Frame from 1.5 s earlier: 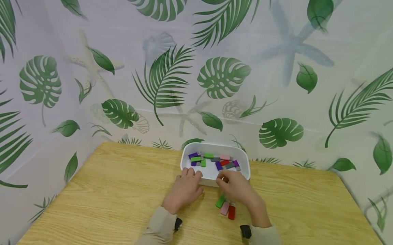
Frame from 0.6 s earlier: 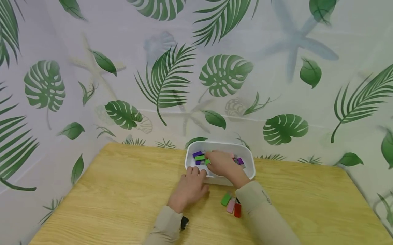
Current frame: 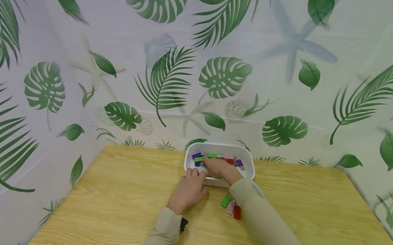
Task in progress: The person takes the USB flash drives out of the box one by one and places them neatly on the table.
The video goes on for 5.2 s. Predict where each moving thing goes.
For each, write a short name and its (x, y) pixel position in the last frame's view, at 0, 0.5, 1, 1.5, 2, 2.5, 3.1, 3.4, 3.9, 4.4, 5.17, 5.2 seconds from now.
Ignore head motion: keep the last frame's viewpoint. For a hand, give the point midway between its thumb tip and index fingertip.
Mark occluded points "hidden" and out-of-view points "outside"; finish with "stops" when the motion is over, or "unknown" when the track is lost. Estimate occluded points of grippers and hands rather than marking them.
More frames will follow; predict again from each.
purple USB flash drive: (198, 164) (198, 164) (198, 164) (198, 164) (198, 164) (198, 164) (197, 164) (198, 164) (199, 164) (201, 164) (220, 157) (221, 157)
right hand: (209, 165) (204, 167) (201, 160) (202, 161) (202, 159) (202, 158) (203, 161) (203, 161) (204, 161) (207, 162) (223, 154) (225, 153)

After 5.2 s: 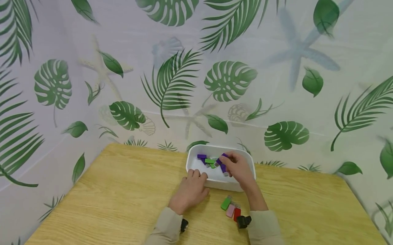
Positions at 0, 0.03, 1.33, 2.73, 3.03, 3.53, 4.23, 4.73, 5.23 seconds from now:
purple USB flash drive: (222, 159) (224, 159) (227, 170) (210, 203) (209, 206) (210, 209) (215, 214) (221, 218) (224, 218)
left hand: (211, 179) (211, 179) (211, 179) (210, 178) (210, 178) (211, 173) (206, 171) stops
right hand: (225, 156) (227, 156) (231, 166) (211, 202) (210, 206) (212, 209) (216, 207) (222, 208) (225, 207)

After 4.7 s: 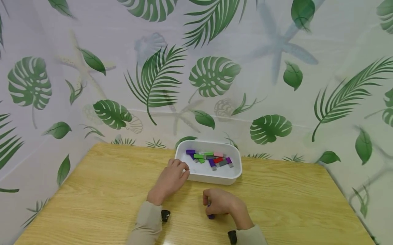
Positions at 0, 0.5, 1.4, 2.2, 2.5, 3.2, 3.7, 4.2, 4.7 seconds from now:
purple USB flash drive: (211, 212) (213, 211) hidden (211, 206) stops
right hand: (211, 202) (213, 201) (215, 205) (215, 204) (216, 203) (213, 200) (214, 198) (213, 197) (212, 186)

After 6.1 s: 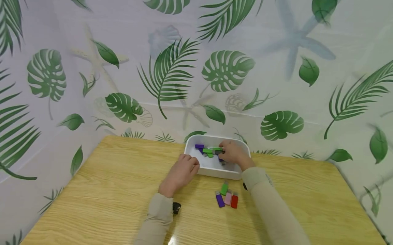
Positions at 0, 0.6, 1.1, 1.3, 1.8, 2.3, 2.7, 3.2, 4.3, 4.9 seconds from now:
green USB flash drive: (217, 148) (217, 149) (217, 150) (217, 150) (217, 151) (220, 151) (230, 151) (239, 162) (239, 156) (246, 154)
right hand: (224, 148) (224, 149) (225, 149) (225, 149) (226, 151) (228, 148) (238, 148) (247, 155) (241, 152) (248, 146)

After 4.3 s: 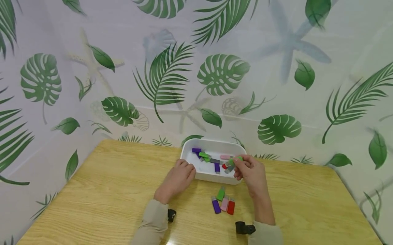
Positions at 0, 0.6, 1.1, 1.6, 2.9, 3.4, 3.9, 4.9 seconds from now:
green USB flash drive: (235, 161) (243, 158) (233, 160) (238, 162) (219, 179) (204, 201) (201, 208) (206, 207)
right hand: (238, 156) (245, 150) (235, 154) (234, 158) (216, 174) (206, 201) (203, 204) (211, 202)

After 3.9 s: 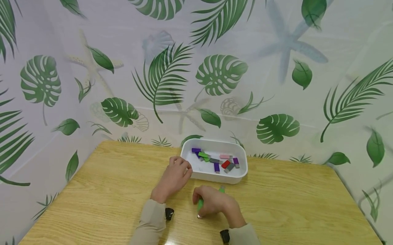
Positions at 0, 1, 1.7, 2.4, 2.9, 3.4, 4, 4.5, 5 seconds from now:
green USB flash drive: (200, 207) (206, 206) (209, 203) stops
right hand: (203, 203) (210, 201) (213, 196) (218, 187) (221, 189) (220, 190) (219, 186) (219, 184) (222, 183)

